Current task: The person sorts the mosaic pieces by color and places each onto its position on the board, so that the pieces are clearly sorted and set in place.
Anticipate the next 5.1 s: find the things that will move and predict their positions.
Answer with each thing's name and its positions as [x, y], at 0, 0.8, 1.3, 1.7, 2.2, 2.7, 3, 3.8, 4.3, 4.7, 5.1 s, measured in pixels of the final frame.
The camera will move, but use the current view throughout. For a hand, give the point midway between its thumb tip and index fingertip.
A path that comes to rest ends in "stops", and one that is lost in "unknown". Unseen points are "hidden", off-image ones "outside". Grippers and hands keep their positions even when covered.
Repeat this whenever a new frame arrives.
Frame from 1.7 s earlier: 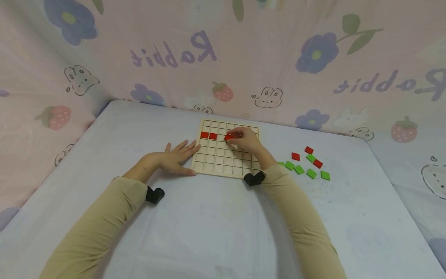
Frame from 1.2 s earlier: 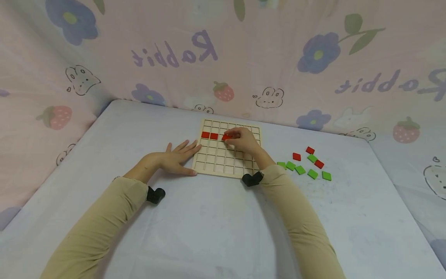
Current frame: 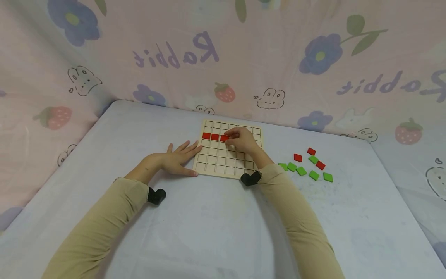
right hand: [226, 138] [227, 137] [234, 138] [239, 139] [245, 140] [253, 141] [256, 141] [266, 143] [272, 146] [277, 147] [282, 147]

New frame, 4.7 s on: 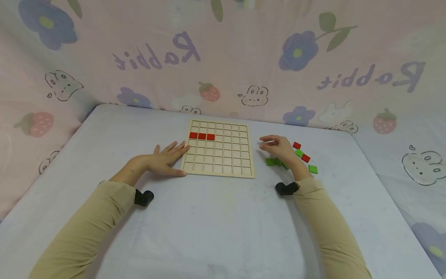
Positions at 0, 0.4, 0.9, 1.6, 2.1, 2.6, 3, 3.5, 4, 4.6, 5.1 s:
red square mosaic tile: hidden hidden hidden hidden [284, 151] [284, 151] [280, 151] [273, 145] [267, 143] [259, 139] [252, 137]
right hand: [263, 143] [268, 143] [274, 145] [281, 147] [284, 150] [284, 151] [282, 150] [275, 145] [269, 143] [260, 138] [252, 137]

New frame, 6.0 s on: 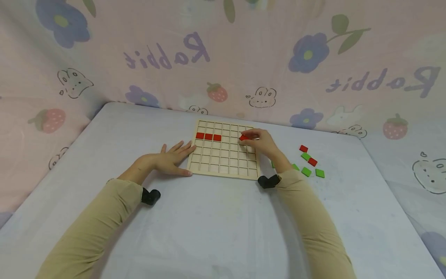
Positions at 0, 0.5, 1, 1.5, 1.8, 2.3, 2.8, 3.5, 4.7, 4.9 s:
red square mosaic tile: [243, 138] [237, 138] [233, 138] [229, 140] stops
right hand: [244, 137] [237, 137] [233, 138] [230, 138] [229, 138] [229, 138] [227, 138] [234, 136] [250, 137] [252, 136]

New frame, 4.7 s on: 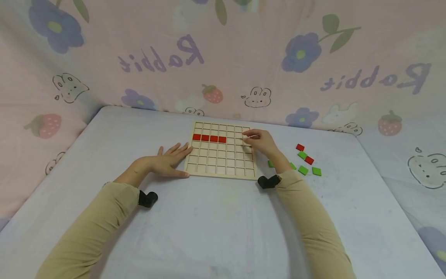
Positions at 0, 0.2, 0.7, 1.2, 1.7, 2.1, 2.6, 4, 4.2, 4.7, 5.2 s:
right hand: [246, 137] [248, 136] [255, 137] [263, 139] [270, 141] [276, 140] [284, 141] [299, 145] stops

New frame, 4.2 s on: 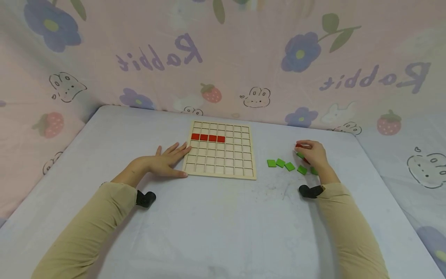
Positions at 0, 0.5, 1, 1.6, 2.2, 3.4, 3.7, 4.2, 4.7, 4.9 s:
red square mosaic tile: [299, 146] [298, 147] [296, 147] [291, 147] [286, 143] [272, 142] [269, 142] [264, 141] [258, 140] [255, 139]
right hand: [300, 145] [299, 147] [298, 148] [294, 147] [289, 144] [274, 142] [271, 141] [266, 141] [260, 139] [257, 139]

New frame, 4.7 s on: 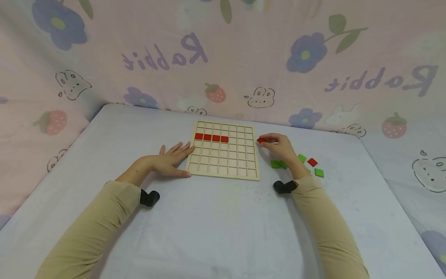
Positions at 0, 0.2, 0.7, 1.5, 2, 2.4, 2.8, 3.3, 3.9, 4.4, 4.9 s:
red square mosaic tile: [261, 140] [259, 140] [252, 138] [242, 137] [237, 138] [234, 139] stops
right hand: [263, 140] [261, 139] [254, 138] [243, 138] [239, 138] [236, 139] [236, 139] [238, 139] [240, 139] [248, 138] [256, 139]

